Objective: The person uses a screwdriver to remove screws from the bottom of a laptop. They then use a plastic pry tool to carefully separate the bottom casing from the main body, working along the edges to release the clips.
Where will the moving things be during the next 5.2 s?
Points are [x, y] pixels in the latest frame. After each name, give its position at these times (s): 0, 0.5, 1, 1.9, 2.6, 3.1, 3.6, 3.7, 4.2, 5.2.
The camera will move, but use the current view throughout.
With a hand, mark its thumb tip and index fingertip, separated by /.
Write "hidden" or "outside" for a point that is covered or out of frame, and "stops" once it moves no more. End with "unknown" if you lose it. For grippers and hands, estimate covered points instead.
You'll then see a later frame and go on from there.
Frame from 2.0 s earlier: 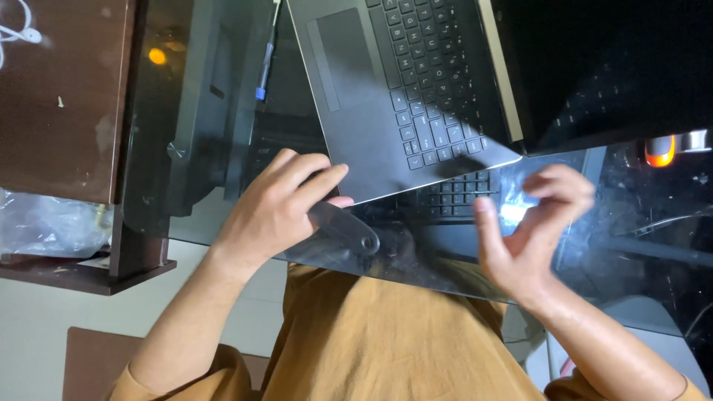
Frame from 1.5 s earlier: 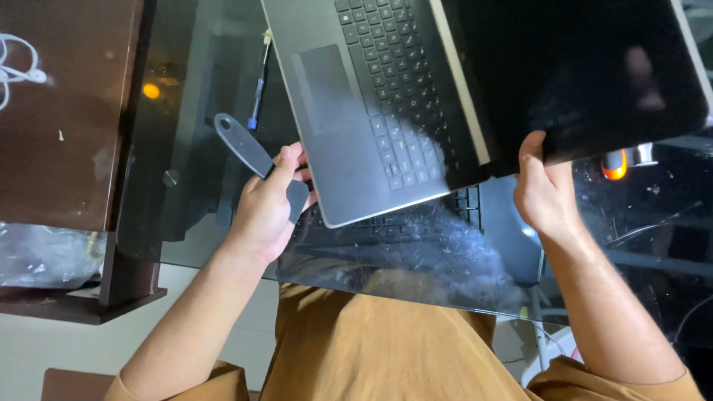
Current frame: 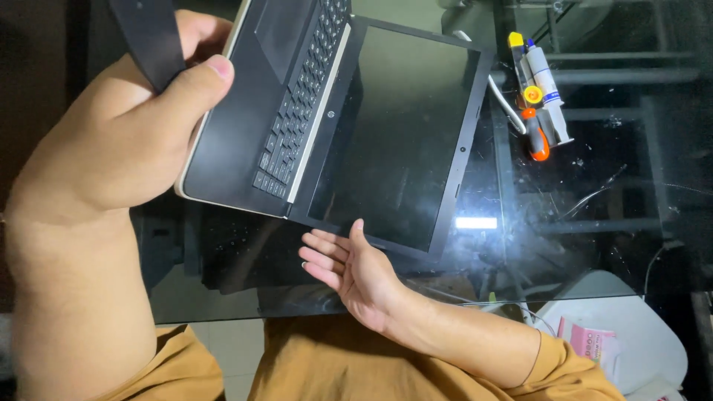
silver and black laptop: [329, 117] [293, 133] [275, 107] [230, 124] [222, 128] [222, 123] [224, 114] stops
dark gray plastic pry tool: [154, 45] [201, 57] [189, 59] [216, 283] [271, 264] [301, 247] [262, 234] [283, 232] [257, 243] [260, 260]
left hand: [221, 62]/[249, 61] [233, 72]/[257, 87] [224, 72]/[235, 90] [245, 251]/[236, 244] [273, 238]/[276, 257] [284, 240]/[287, 251] [277, 225]/[275, 243] [280, 229]/[277, 240] [271, 229]/[267, 245] [268, 234]/[264, 257]
right hand: [363, 221]/[315, 231] [294, 232]/[284, 191] [245, 212]/[226, 166] [196, 195]/[242, 183] [182, 208]/[221, 188] [178, 209]/[221, 193] [180, 204]/[223, 186] [179, 203]/[222, 184] [175, 205]/[222, 182] [185, 205]/[232, 183]

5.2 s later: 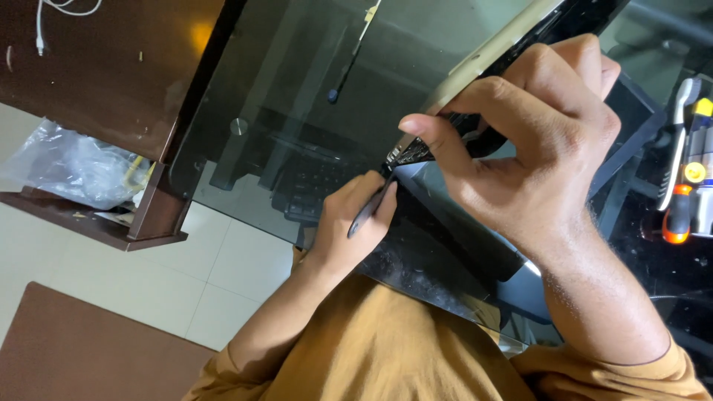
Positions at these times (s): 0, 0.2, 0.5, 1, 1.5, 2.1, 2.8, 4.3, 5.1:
silver and black laptop: [501, 56] [521, 65] [567, 96] [599, 112] [649, 105] [559, 108] [546, 109] [612, 123] [661, 108]
dark gray plastic pry tool: [370, 206] [341, 226] [353, 224] [461, 304] [526, 304] [412, 222] [328, 31] outside outside
left hand: [389, 185]/[376, 205] [385, 194]/[366, 220] [370, 184]/[381, 151] [479, 249]/[482, 223] [560, 265]/[522, 232] [436, 159]/[427, 163] outside/[376, 13] outside outside
right hand: [398, 124]/[444, 123] [414, 139]/[466, 137] [478, 204]/[519, 197] [505, 276]/[551, 242] [516, 266]/[564, 225] outside outside outside outside

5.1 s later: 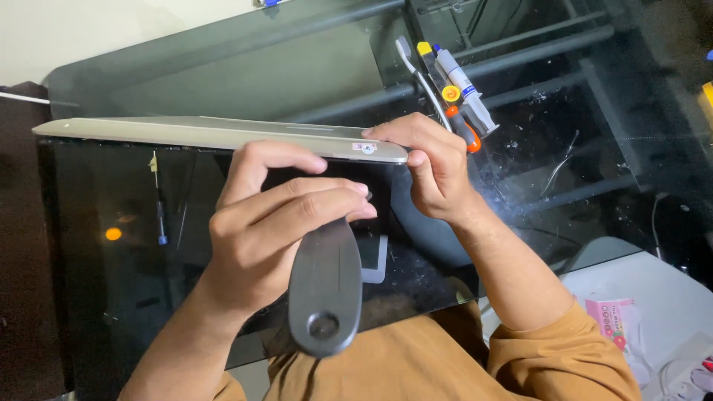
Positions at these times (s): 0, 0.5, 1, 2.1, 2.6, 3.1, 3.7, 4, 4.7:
silver and black laptop: [251, 150] [247, 152] [232, 156] [241, 150] [254, 153] [244, 171] stops
dark gray plastic pry tool: [326, 273] [352, 271] [353, 260] [307, 286] [311, 295] [346, 267] [378, 258] [387, 260] [398, 258]
left hand: [354, 203]/[364, 201] [357, 210]/[376, 202] [361, 193]/[373, 191] [304, 215]/[357, 211] [326, 233]/[350, 224] [373, 241]/[384, 236] [396, 229]/[397, 222] [398, 225]/[400, 215] [411, 223]/[401, 215]
right hand: [418, 157]/[371, 139] [416, 154]/[373, 138] [414, 154]/[374, 140] [409, 152]/[383, 125] [407, 153]/[382, 129] [382, 179]/[367, 159] stops

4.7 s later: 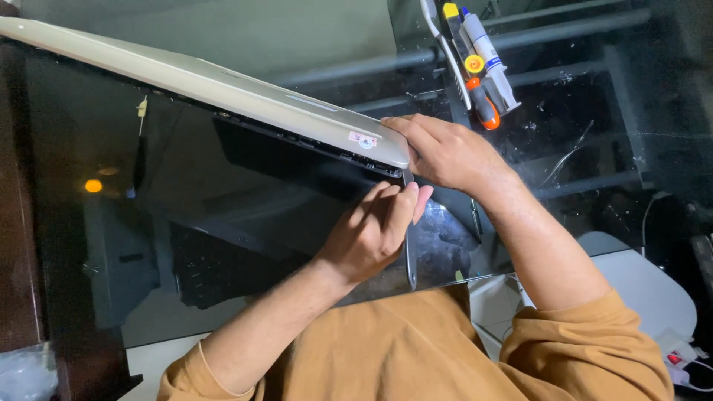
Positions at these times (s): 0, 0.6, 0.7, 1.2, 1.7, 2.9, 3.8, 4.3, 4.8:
silver and black laptop: [245, 123] [242, 120] [242, 121] [240, 122] [242, 122] [260, 115] [271, 110] [259, 119] [262, 121]
dark gray plastic pry tool: [410, 232] [421, 237] [423, 237] [419, 220] [427, 209] [459, 166] [443, 186] [439, 183] [432, 184]
left hand: [428, 196]/[418, 187] [425, 191]/[414, 184] [423, 191]/[416, 183] [439, 192]/[421, 167] [450, 189]/[427, 163] [366, 159]/[369, 165] [364, 142]/[373, 151] [368, 138]/[374, 150] [368, 145]/[374, 154]
right hand: [403, 147]/[388, 126] [402, 154]/[389, 130] [405, 152]/[389, 129] [406, 151]/[388, 126] [409, 152]/[388, 128] [422, 156]/[414, 146] [416, 164]/[415, 153] [416, 161]/[414, 144] [416, 162]/[415, 142]

